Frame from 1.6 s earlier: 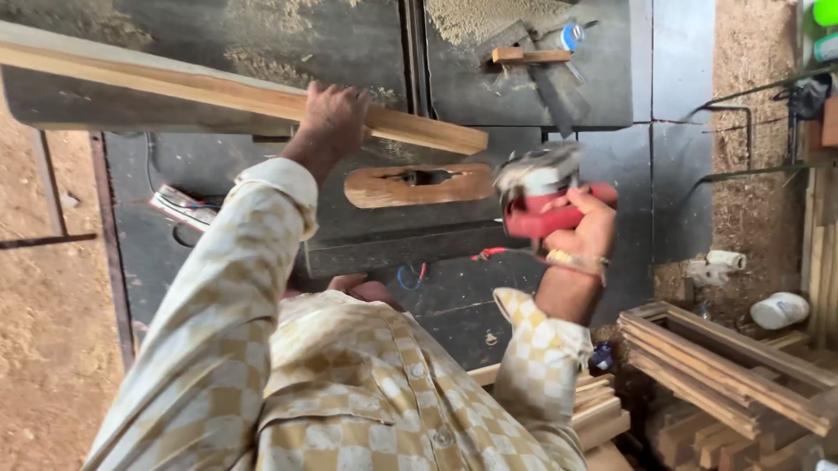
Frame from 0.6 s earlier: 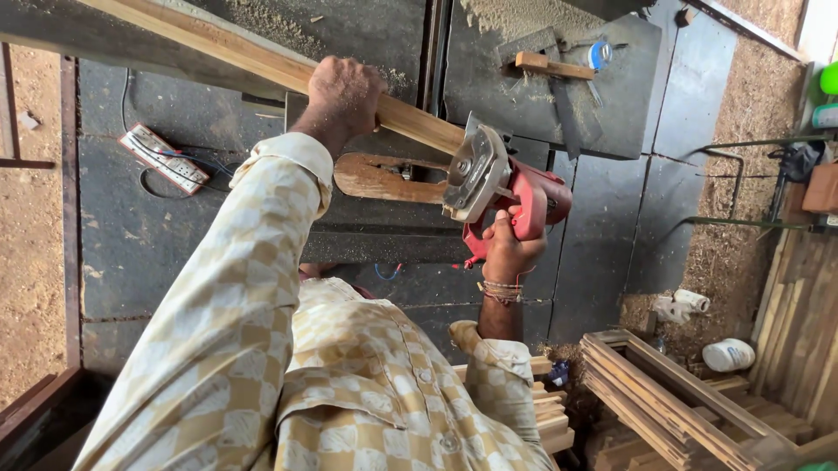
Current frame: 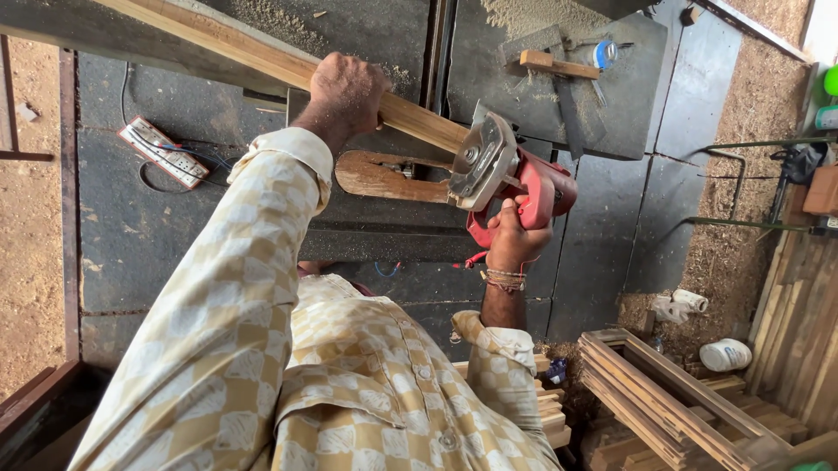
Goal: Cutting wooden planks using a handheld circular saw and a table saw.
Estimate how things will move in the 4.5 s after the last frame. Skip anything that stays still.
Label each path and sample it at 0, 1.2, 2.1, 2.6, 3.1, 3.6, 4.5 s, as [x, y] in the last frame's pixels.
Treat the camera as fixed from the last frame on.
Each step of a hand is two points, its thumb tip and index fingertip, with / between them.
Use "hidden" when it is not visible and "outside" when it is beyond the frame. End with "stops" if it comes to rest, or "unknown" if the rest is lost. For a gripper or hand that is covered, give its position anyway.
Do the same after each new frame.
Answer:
red handheld circular saw: [509, 177] [510, 190] [528, 123] [601, 275] [463, 219] [430, 180] [434, 166]
long wooden plank: [262, 55] [268, 49] [252, 48] [257, 68] [253, 82] stops
left hand: [375, 115]/[374, 93] [365, 107]/[369, 92] [356, 119]/[360, 83] [215, 51]/[214, 41] [316, 123]/[303, 95] [324, 114]/[327, 97] [326, 120]/[324, 98]
right hand: [508, 199]/[517, 198] [508, 215]/[516, 215] [530, 151]/[543, 143] [586, 296]/[607, 287] [467, 241]/[483, 230] [429, 206]/[438, 205] [434, 195]/[442, 194]

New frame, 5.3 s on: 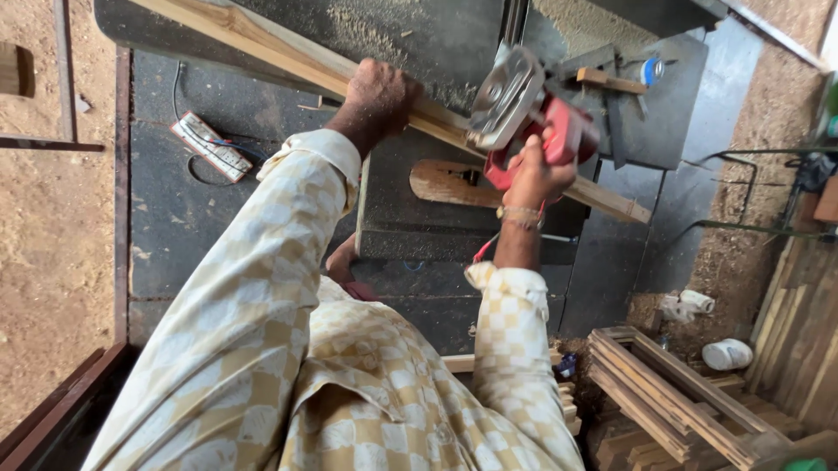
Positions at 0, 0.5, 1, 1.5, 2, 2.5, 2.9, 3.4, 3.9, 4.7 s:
red handheld circular saw: [528, 118] [514, 193] [513, 184] [523, 172] [530, 141] [589, 225] [574, 262] [487, 204] [473, 184] [475, 171]
long wooden plank: [343, 79] [344, 78] [339, 78] [340, 78] [343, 75] [329, 84] [517, 167] [523, 169] [514, 155] [515, 155]
left hand: [404, 118]/[407, 98] [401, 112]/[403, 101] [397, 116]/[401, 99] [399, 122]/[401, 98] [398, 124]/[403, 94] [202, 39]/[197, 24] [366, 148]/[373, 115] [368, 141]/[378, 113] stops
right hand: [532, 143]/[547, 133] [513, 221]/[521, 221] [510, 210]/[520, 207] [520, 199]/[528, 196] [532, 161]/[545, 155] [584, 247]/[604, 237] [571, 287]/[588, 278] [494, 234]/[506, 220] [474, 214]/[483, 210] [477, 203]/[485, 201]

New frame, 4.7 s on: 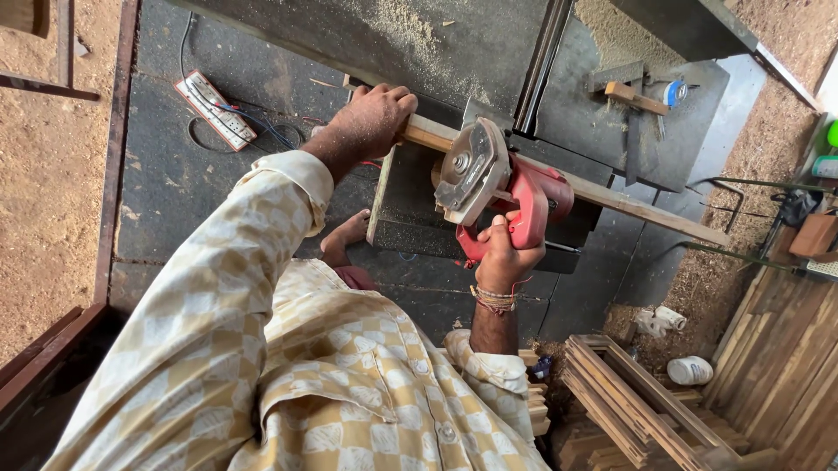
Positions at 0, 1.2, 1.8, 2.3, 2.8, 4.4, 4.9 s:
red handheld circular saw: [500, 184] [515, 194] [506, 184] [517, 163] [606, 182] [648, 232] [633, 177]
long wooden plank: [540, 171] [545, 173] [547, 172] [579, 191] [592, 203] hidden [284, 55]
left hand: [396, 142]/[405, 107] [401, 140]/[410, 108] [403, 143]/[411, 108] [402, 140]/[409, 106] [383, 117]/[387, 88] unknown
right hand: [498, 217]/[506, 215] [500, 230]/[515, 216] [493, 223]/[503, 212] [500, 195]/[514, 182] [538, 169]/[561, 146] [585, 241]/[581, 237] [628, 198]/[607, 195]

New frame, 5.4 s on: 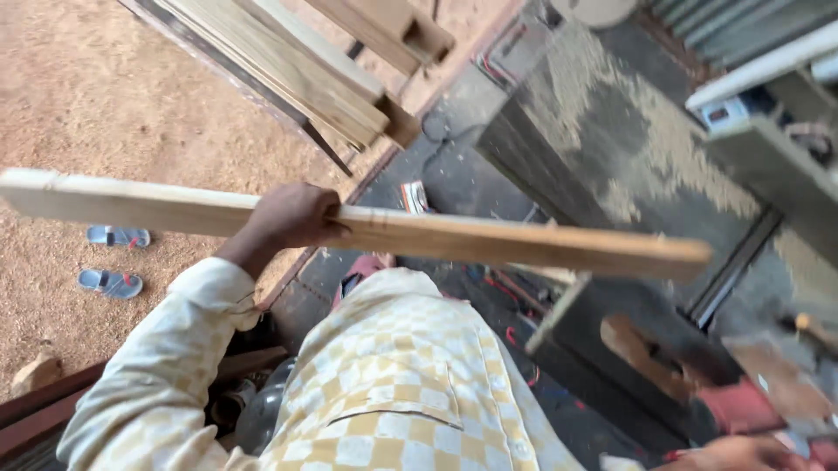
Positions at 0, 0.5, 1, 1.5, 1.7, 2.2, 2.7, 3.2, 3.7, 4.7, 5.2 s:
red handheld circular saw: [766, 396] [766, 396] [766, 396] [766, 396] [766, 396] [766, 396] [766, 396] [766, 396] [766, 396] [766, 396] outside
long wooden plank: [354, 228] [322, 204] [311, 127] [253, 119] [247, 112] [248, 130] [224, 90] [224, 90] [224, 90] hidden hidden
long wooden plank: [373, 20] [373, 20] [373, 20] [373, 20] [373, 20] outside outside [383, 64] [595, 193] [763, 384] [801, 401]
left hand: [345, 235]/[328, 215] [346, 212]/[326, 190] [351, 94]/[331, 93] [240, 94]/[190, 99] [254, 90]/[208, 109] [262, 105]/[213, 124] [293, 91]/[234, 51] [392, 126]/[416, 113] [524, 217]/[566, 198] [618, 369]/[639, 355] [616, 379]/[663, 368]
right hand: [757, 417]/[798, 436] [544, 367]/[555, 318] [516, 280]/[527, 231] [365, 158]/[371, 118] [344, 145]/[360, 105] [386, 105]/[408, 55] [441, 166]/[467, 119] [515, 349]/[560, 313] [579, 431]/[611, 431] outside outside

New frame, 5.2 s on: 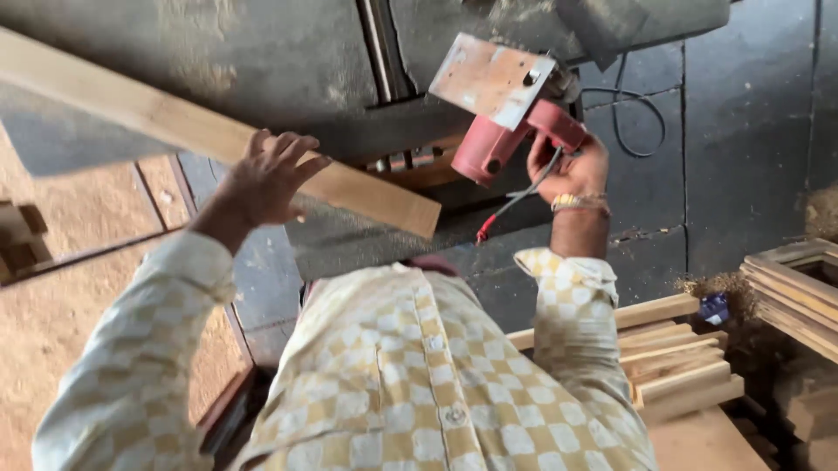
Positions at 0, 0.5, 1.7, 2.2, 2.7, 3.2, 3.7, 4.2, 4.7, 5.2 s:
red handheld circular saw: [508, 107] [562, 159] [443, 258] [444, 248] [446, 239] [448, 232] [458, 199] [445, 247] [451, 242] [467, 204]
long wooden plank: [203, 128] [206, 117] [184, 119] [187, 118] [190, 119] [191, 120] [181, 116] stops
left hand: [304, 212]/[324, 159] [313, 183]/[325, 156] [346, 168]/[356, 152] [350, 171]/[354, 153] [349, 168]/[356, 152] [350, 170]/[356, 151] [348, 170]/[353, 151] [349, 172]/[346, 148] [344, 168]/[350, 151] [343, 167]/[351, 152]
right hand: [582, 123]/[561, 124] [627, 181]/[615, 169] [457, 284]/[468, 283] [458, 272]/[470, 267] [461, 267]/[473, 264] [464, 259]/[475, 257] [478, 222]/[488, 217] [473, 270]/[487, 257] [465, 267]/[477, 263] [483, 228]/[499, 215]

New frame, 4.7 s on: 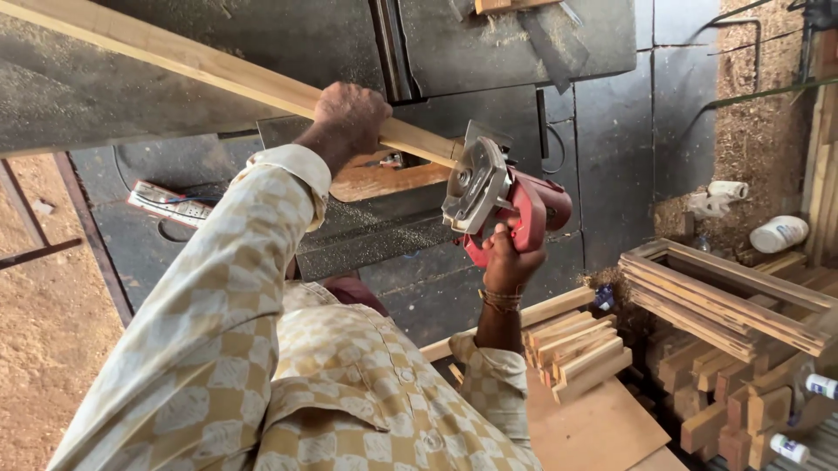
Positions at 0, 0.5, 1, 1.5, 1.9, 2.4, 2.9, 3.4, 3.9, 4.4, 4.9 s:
red handheld circular saw: [504, 196] [515, 162] [594, 199] [613, 244] [469, 192] [446, 174] [446, 164] [448, 155] [451, 134] [468, 117] [453, 179]
long wooden plank: [223, 72] [226, 71] [224, 98] [304, 117] [277, 104] [274, 96] stops
left hand: [374, 139]/[376, 122] [373, 138]/[378, 124] [161, 82]/[156, 55] [318, 132]/[327, 92] [315, 117]/[315, 107] [321, 114]/[321, 105] [324, 113]/[324, 101] [325, 115]/[323, 102] [323, 118]/[322, 101] [324, 113]/[317, 101] [322, 120]/[320, 106]
right hand: [499, 224]/[510, 219] [513, 188]/[526, 177] [601, 221]/[613, 217] [618, 268]/[642, 259] [476, 214]/[486, 204] [448, 204]/[456, 200] [450, 196]/[459, 192] [454, 185]/[461, 181] [456, 166]/[466, 158] [476, 141]/[490, 123] [455, 207]/[465, 202]

